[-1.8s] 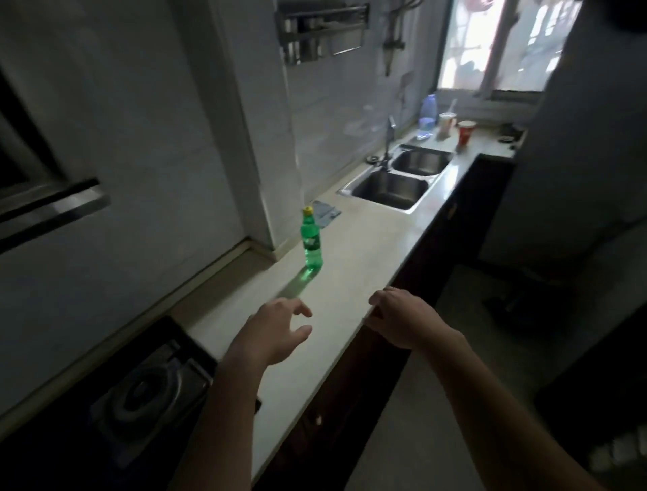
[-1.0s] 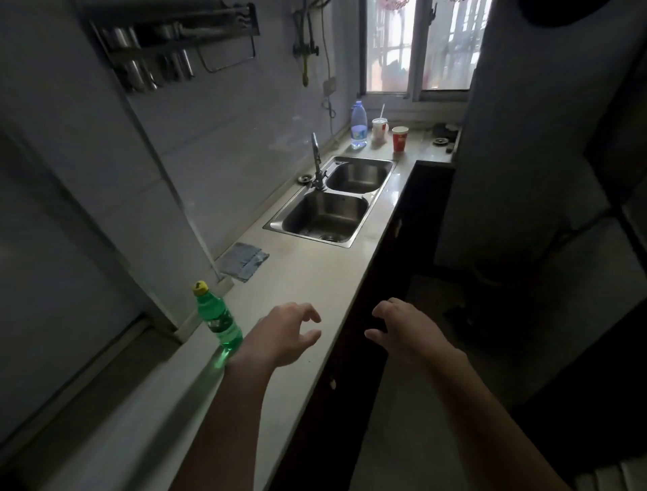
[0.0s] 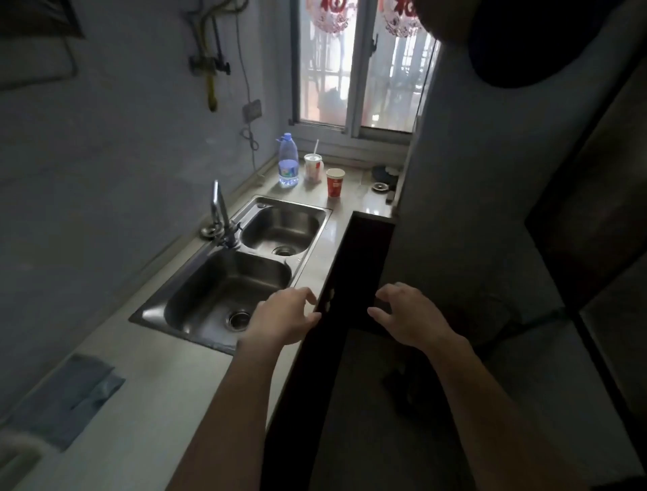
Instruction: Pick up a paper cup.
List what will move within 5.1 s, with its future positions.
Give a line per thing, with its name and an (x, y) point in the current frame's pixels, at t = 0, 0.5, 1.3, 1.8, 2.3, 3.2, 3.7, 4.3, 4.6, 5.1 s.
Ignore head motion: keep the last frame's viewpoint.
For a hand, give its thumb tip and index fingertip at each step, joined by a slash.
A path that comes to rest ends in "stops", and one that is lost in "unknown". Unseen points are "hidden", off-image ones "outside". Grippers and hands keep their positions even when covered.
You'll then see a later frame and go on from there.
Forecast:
red paper cup: (335, 183) (335, 183) (335, 183) (335, 183) (335, 180) (295, 170) (250, 236) (248, 358) (176, 408) (73, 482)
left hand: (320, 314)/(315, 303) (363, 255)/(353, 250) (336, 194)/(333, 194) (329, 192)/(326, 193) (331, 188)/(327, 189) (303, 180)/(284, 176) (266, 248)/(239, 248) (272, 373)/(240, 382) (207, 425)/(167, 452) outside
right hand: (369, 308)/(378, 292) (387, 250)/(391, 241) (359, 189)/(363, 187) (343, 187)/(345, 184) (334, 186)/(343, 179) (298, 167)/(290, 165) (268, 240)/(240, 227) (279, 363)/(218, 357) (205, 415)/(148, 399) outside/(43, 471)

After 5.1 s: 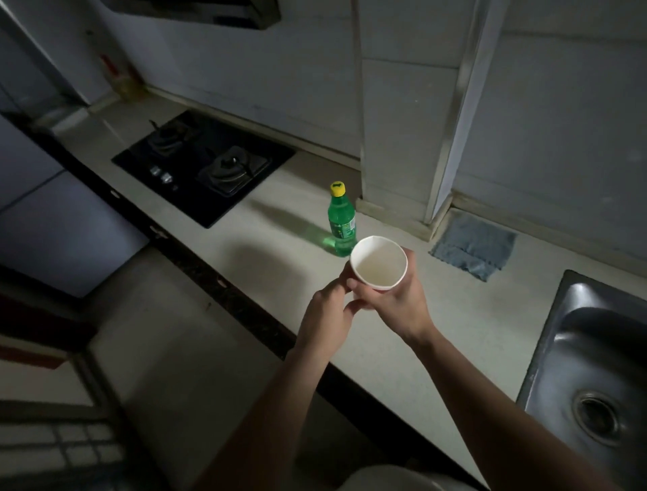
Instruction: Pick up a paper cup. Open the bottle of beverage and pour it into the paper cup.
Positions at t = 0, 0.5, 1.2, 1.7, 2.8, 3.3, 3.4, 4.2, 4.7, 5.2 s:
red paper cup: (377, 269) (357, 270) (381, 258) (400, 271) stops
green soda bottle: (343, 223) (343, 223) (343, 223) (343, 223) (343, 223) (341, 223) (340, 223) (350, 227) (363, 243) (363, 241)
yellow bottle cap: (338, 188) (338, 188) (338, 188) (338, 188) (338, 188) (339, 190) (339, 191) (383, 193) hidden hidden
left hand: (363, 297)/(355, 264) (342, 292)/(346, 261) (364, 269)/(368, 253) (373, 275)/(378, 265) (341, 249)/(324, 221) (350, 236)/(341, 218) (351, 237)/(341, 221) (360, 248)/(356, 220) (366, 262)/(373, 232) (368, 260)/(377, 226)
right hand: (349, 284)/(387, 250) (319, 273)/(367, 254) (351, 256)/(392, 240) (374, 266)/(411, 255) (411, 286)/(429, 260) (410, 284)/(428, 260) (409, 283)/(429, 261) (416, 208)/(418, 207) (404, 202)/(416, 238) (421, 214)/(424, 252)

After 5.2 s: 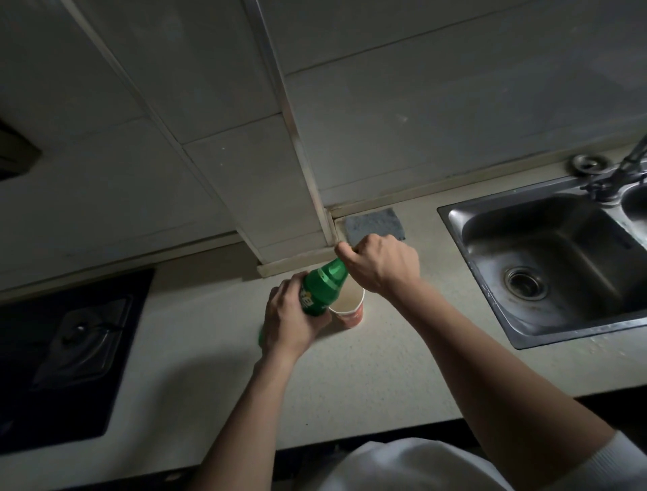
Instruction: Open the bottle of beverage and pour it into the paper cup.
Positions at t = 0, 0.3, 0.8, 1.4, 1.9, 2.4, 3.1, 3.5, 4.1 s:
green soda bottle: (308, 299) (311, 298) (315, 297) (307, 292) (313, 291) (303, 292) (300, 283) (302, 290) (297, 289)
left hand: (327, 311)/(310, 277) (331, 311)/(311, 277) (331, 314)/(321, 278) (329, 303)/(309, 268) (332, 304)/(316, 274) (320, 307)/(310, 273) (323, 292)/(306, 270) (325, 301)/(312, 278) (324, 299)/(306, 277)
right hand: (343, 240)/(369, 267) (341, 240)/(364, 259) (336, 236)/(365, 267) (332, 229)/(358, 258) (315, 224)/(357, 244) (296, 222)/(345, 236) (284, 208)/(329, 225) (278, 216)/(327, 229) (281, 217)/(328, 231)

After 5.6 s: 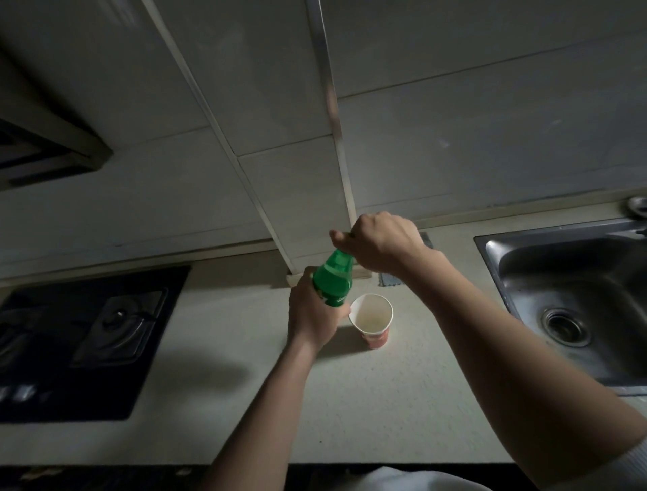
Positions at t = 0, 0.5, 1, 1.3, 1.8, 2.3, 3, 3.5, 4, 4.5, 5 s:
green soda bottle: (328, 294) (329, 298) (326, 298) (326, 299) (328, 301) (328, 300) (326, 297) (325, 296) (320, 295) (308, 301) (283, 308)
yellow bottle cap: hidden hidden (347, 249) (349, 253) (352, 250) (351, 255) (350, 251) (349, 242) (378, 237) (395, 246) (387, 249)
left hand: (349, 303)/(330, 280) (355, 310)/(336, 284) (348, 314)/(329, 287) (346, 316)/(329, 289) (351, 317)/(334, 288) (352, 316)/(332, 287) (349, 313)/(331, 284) (346, 313)/(329, 288) (339, 312)/(327, 280) (319, 323)/(317, 285) (294, 323)/(294, 289)
right hand: (330, 227)/(367, 247) (319, 231)/(354, 245) (329, 235)/(338, 226) (343, 245)/(337, 234) (341, 254)/(342, 229) (338, 251)/(353, 242) (334, 244)/(343, 235) (347, 244)/(337, 234) (376, 243)/(368, 230) (392, 252)/(388, 239) (383, 255)/(380, 243)

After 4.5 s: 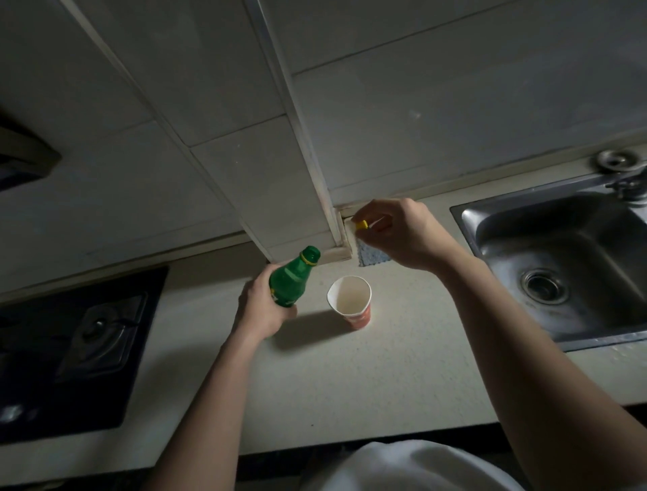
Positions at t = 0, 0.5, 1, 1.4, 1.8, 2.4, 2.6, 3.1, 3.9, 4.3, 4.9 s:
green soda bottle: (282, 290) (258, 299) (271, 290) (272, 289) (266, 289) (253, 294) (254, 291) (251, 291) (245, 293) (246, 294) (261, 287)
yellow bottle cap: (361, 225) (353, 229) (356, 233) (362, 230) (358, 231) (351, 232) (351, 233) (352, 233) (346, 236) stops
left hand: (296, 311)/(290, 273) (271, 314)/(267, 279) (281, 306)/(280, 272) (280, 305)/(283, 269) (276, 304)/(277, 269) (263, 309)/(265, 274) (264, 308)/(265, 273) (260, 308)/(263, 274) (255, 310)/(256, 274) (257, 311)/(257, 274) (269, 304)/(273, 268)
right hand: (359, 231)/(354, 218) (349, 236)/(346, 224) (351, 239)/(349, 228) (358, 237)/(356, 225) (354, 236)/(352, 224) (345, 238)/(344, 227) stops

